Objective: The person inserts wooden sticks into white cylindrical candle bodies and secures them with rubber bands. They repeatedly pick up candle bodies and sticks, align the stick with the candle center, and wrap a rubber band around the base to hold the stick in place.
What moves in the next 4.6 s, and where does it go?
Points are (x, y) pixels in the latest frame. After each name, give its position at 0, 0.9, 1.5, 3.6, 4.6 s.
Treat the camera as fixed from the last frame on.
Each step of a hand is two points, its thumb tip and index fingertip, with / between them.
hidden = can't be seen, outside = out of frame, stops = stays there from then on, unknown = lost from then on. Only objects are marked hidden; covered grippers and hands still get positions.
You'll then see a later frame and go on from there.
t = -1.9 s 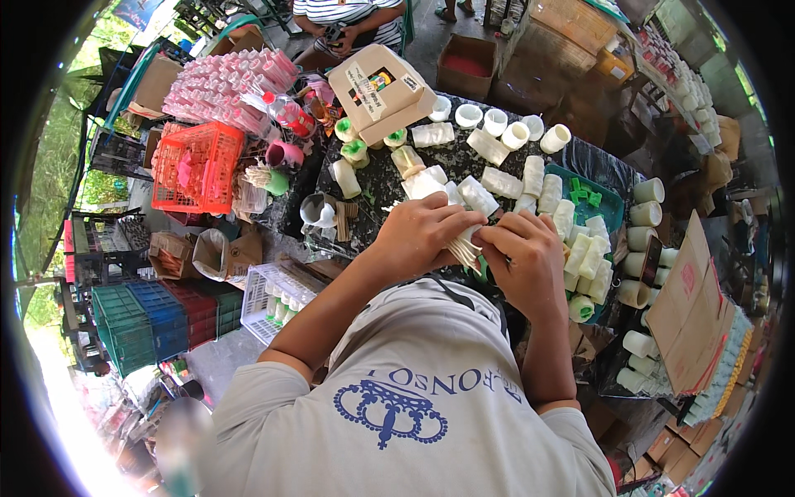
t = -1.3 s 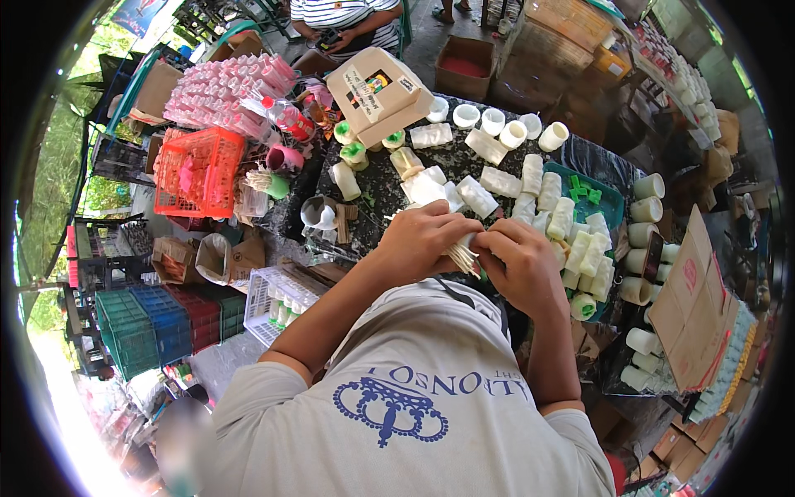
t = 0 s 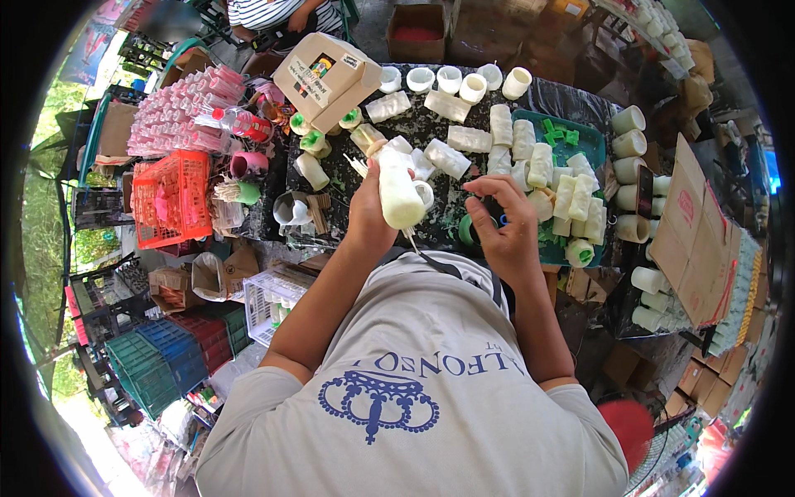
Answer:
white cylindrical candle body: (399, 190) (397, 189) (398, 179) (428, 205) (513, 178)
bundle of thin sticks: (365, 174) (370, 209) (373, 191) (386, 188) (376, 178)
left hand: (367, 161)/(395, 161) (370, 187)/(396, 184) (366, 162)/(383, 150) (405, 186)/(410, 188) (385, 178)/(388, 180)
right hand: (470, 201)/(471, 189) (416, 209)/(421, 207) (429, 208)/(434, 200) (448, 227)/(439, 188) (504, 183)/(520, 185)

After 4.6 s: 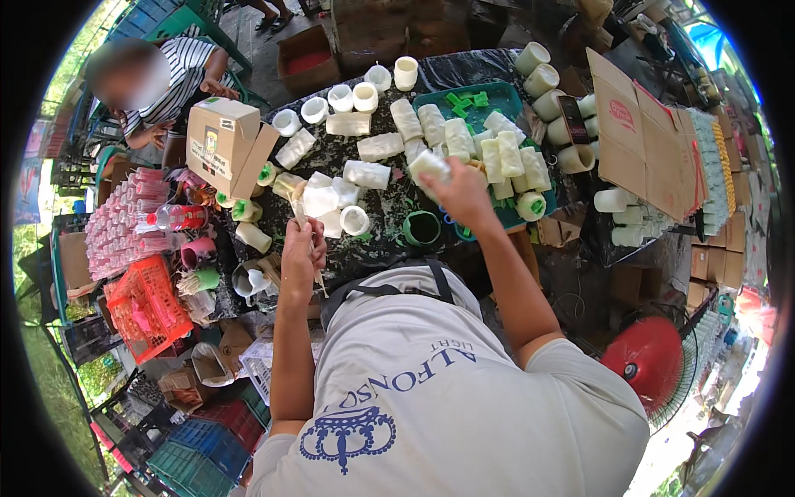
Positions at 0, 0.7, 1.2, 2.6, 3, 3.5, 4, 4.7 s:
white cylindrical candle body: (430, 169) (474, 148) stops
white cylindrical candle body: (253, 236) (253, 236) (253, 236) (261, 239) (236, 229) (257, 234) (300, 237) (298, 237)
bundle of thin sticks: (302, 224) (322, 204) (267, 212) (242, 231) (226, 233) (238, 229) (281, 215) (289, 228)
single thin stick: hidden hidden (349, 211) hidden hidden (316, 220) (306, 211) (330, 201)
left hand: (310, 221)/(314, 220) (324, 205)/(330, 212) (273, 217)/(282, 214) (253, 227)/(244, 239) (239, 223)/(225, 225) (243, 229)/(250, 207) (294, 223)/(301, 192) (315, 233)/(308, 206)
right hand: (423, 178)/(443, 171) (351, 205)/(357, 203) (366, 188)/(370, 192) (398, 214)/(397, 214) (393, 208)/(392, 213) (329, 218)/(328, 215) (313, 206)/(316, 207) (321, 214)/(322, 205)

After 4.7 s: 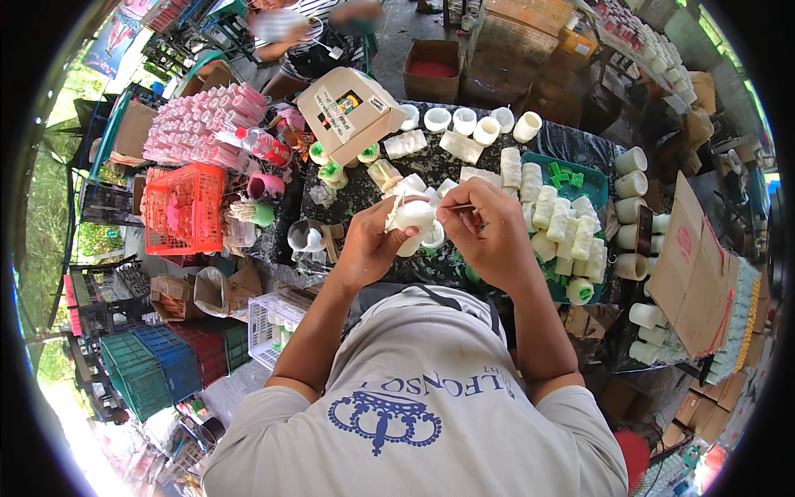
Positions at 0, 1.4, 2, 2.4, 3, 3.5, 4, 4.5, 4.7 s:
white cylindrical candle body: (414, 224) (410, 230) (403, 239) (394, 239) (395, 224) (408, 229) (409, 230) (415, 236) (427, 234)
bundle of thin sticks: (396, 211) (389, 210) (374, 220) (356, 214) (377, 215) (372, 232) (379, 250) (399, 261) (406, 255)
single thin stick: (456, 207) (443, 205) (448, 211) (431, 190) (420, 220) (421, 229) (435, 235) hidden hidden
left hand: (418, 227)/(422, 201) (415, 203)/(417, 221) (394, 209)/(401, 226) (375, 208)/(383, 219) (417, 238)/(400, 209) (417, 241)/(408, 202) (412, 243)/(410, 212) (424, 258)/(427, 215) (425, 255)/(431, 216)
right hand: (444, 214)/(447, 207) (455, 216)/(456, 208) (522, 180)/(494, 164) (459, 200)/(439, 179) (429, 224)/(427, 211) (427, 231)/(428, 230) (433, 241)/(437, 237) (433, 249)/(436, 245) (446, 246)/(442, 240)

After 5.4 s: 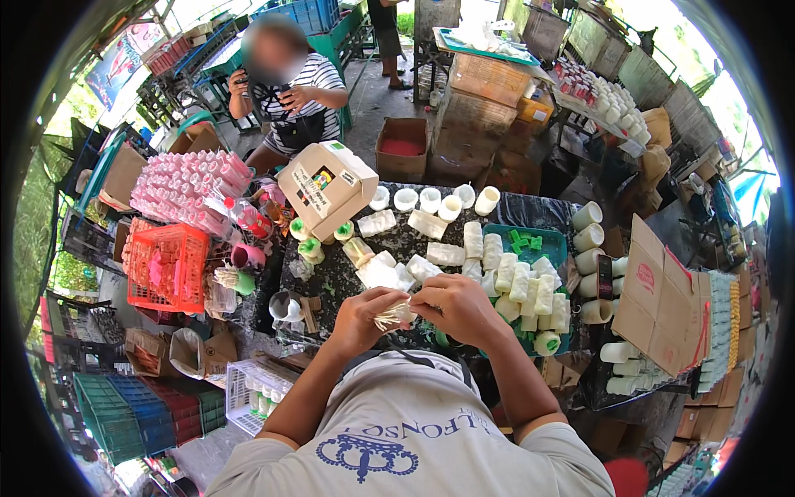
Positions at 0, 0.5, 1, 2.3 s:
white cylindrical candle body: (405, 308) hidden hidden (396, 275)
left hand: (405, 326)/(405, 295) (407, 328)/(406, 296) (411, 325)/(409, 296) (375, 249)/(403, 254)
right hand: (418, 309)/(419, 305) (413, 313)/(414, 308) (419, 313)/(418, 306) (429, 298)/(429, 273)

